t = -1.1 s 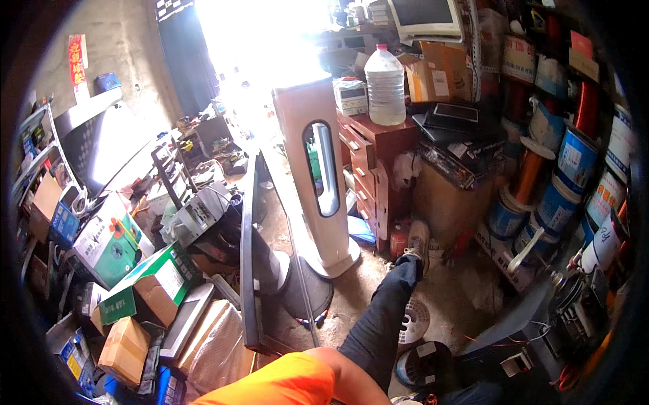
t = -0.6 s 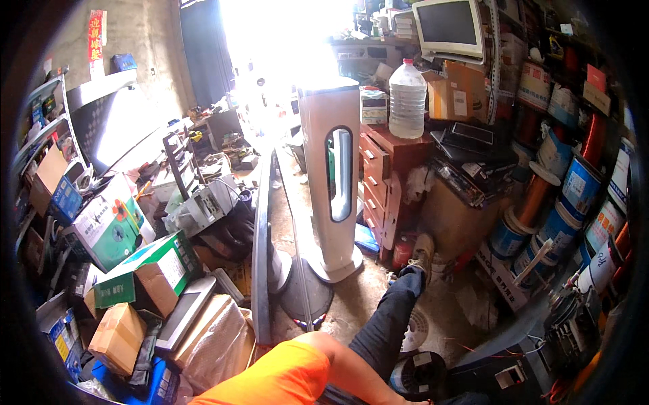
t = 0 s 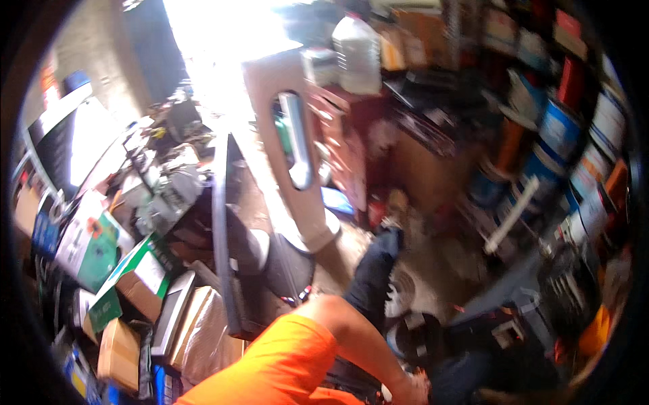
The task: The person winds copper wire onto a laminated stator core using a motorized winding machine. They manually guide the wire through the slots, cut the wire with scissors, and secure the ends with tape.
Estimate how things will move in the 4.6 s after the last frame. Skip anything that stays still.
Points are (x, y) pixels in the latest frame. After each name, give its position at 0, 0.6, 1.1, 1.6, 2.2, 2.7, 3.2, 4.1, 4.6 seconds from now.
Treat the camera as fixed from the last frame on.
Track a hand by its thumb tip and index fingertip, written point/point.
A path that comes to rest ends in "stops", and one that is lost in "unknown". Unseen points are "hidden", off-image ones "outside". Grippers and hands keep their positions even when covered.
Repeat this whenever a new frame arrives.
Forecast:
white coil form wound with copper wire: hidden outside outside outside outside outside (397, 403) stops
left hand: outside/(411, 398) outside outside outside outside outside outside stops

